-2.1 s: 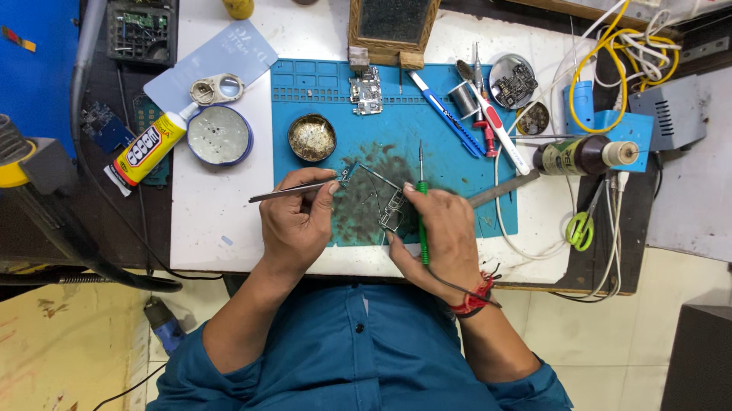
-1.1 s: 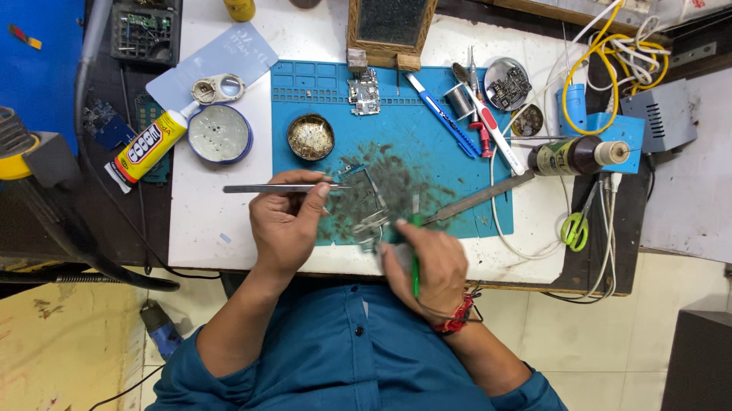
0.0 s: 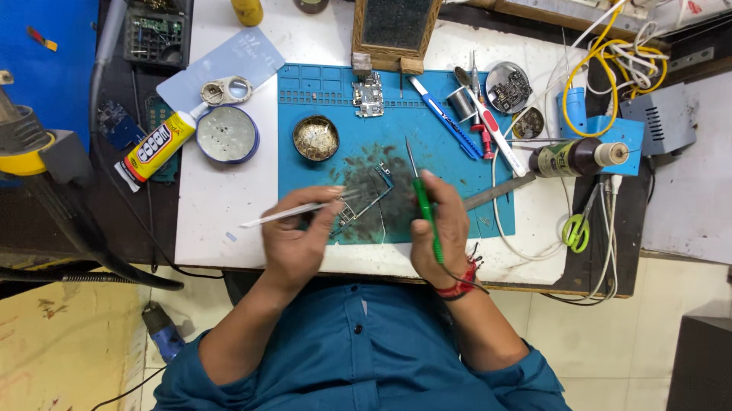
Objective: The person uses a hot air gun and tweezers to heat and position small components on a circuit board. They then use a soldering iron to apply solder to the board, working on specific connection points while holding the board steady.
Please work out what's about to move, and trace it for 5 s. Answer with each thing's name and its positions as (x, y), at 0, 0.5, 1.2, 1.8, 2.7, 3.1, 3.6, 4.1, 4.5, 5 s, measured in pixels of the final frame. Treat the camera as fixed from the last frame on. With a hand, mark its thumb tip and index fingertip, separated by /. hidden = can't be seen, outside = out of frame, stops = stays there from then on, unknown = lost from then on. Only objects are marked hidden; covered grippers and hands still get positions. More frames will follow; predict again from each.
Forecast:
metal tweezers: (295, 211) (347, 214) stops
green-handled soldering iron: (427, 208) (438, 243) (430, 240) (429, 242) (428, 240) (429, 238) stops
phone circuit board with long thin arm: (357, 209) (388, 191) stops
left hand: (337, 205)/(334, 195) (378, 208)/(379, 198) (377, 208)/(374, 201) stops
right hand: (413, 211)/(424, 177) (427, 240)/(436, 231) (419, 238)/(426, 229) (419, 238)/(425, 231) (419, 236)/(425, 228) (420, 234)/(426, 227) (418, 236)/(424, 229) (421, 234)/(427, 227) stops

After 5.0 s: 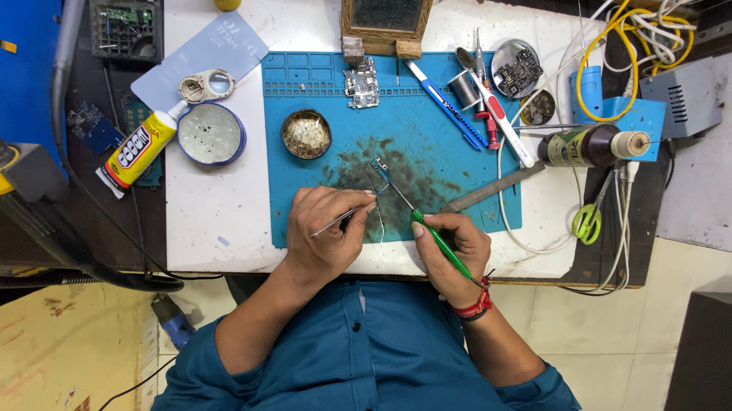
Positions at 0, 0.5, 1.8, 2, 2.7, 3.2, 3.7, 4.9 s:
metal tweezers: (340, 218) (340, 218) (341, 217) (332, 212) (315, 235) (272, 219) (276, 207) (283, 208)
green-handled soldering iron: (430, 229) (429, 228) (435, 227) (446, 228) (410, 227) (393, 214) (410, 209) (401, 227)
phone circuit board with long thin arm: (381, 188) (381, 189) (382, 190) (384, 192) (373, 238) (379, 240) (379, 183) (399, 188)
left hand: (371, 204)/(370, 203) (371, 204)/(371, 202) (372, 205)/(371, 202) (366, 203)/(362, 195) (350, 234)/(351, 219) (314, 211)/(308, 197) (312, 195)/(306, 189) (321, 198)/(315, 193)
right hand: (419, 226)/(428, 217) (418, 226)/(425, 217) (427, 228)/(430, 214) (426, 224)/(427, 204) (390, 228)/(392, 195) (383, 220)/(369, 189) (394, 229)/(387, 186) (387, 224)/(393, 219)

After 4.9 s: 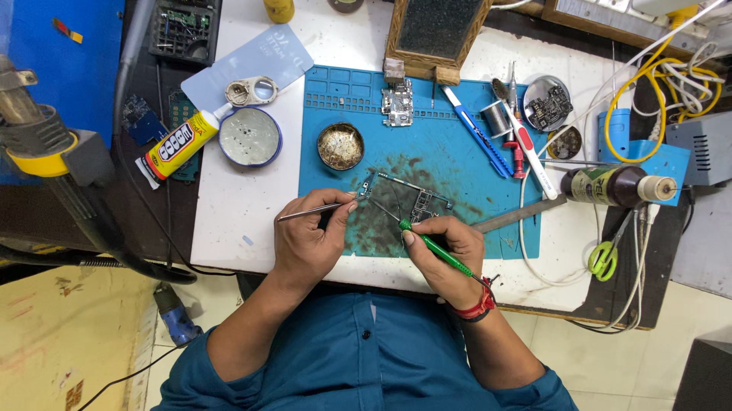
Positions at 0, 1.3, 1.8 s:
metal tweezers: (316, 209) (316, 210) (293, 205)
green-handled soldering iron: (423, 239) (423, 238) (439, 236)
left hand: (352, 203)/(347, 198) (354, 204)/(347, 198) (334, 204)/(328, 185)
right hand: (410, 235)/(415, 230) (409, 233)/(414, 229) (425, 229)/(432, 223)

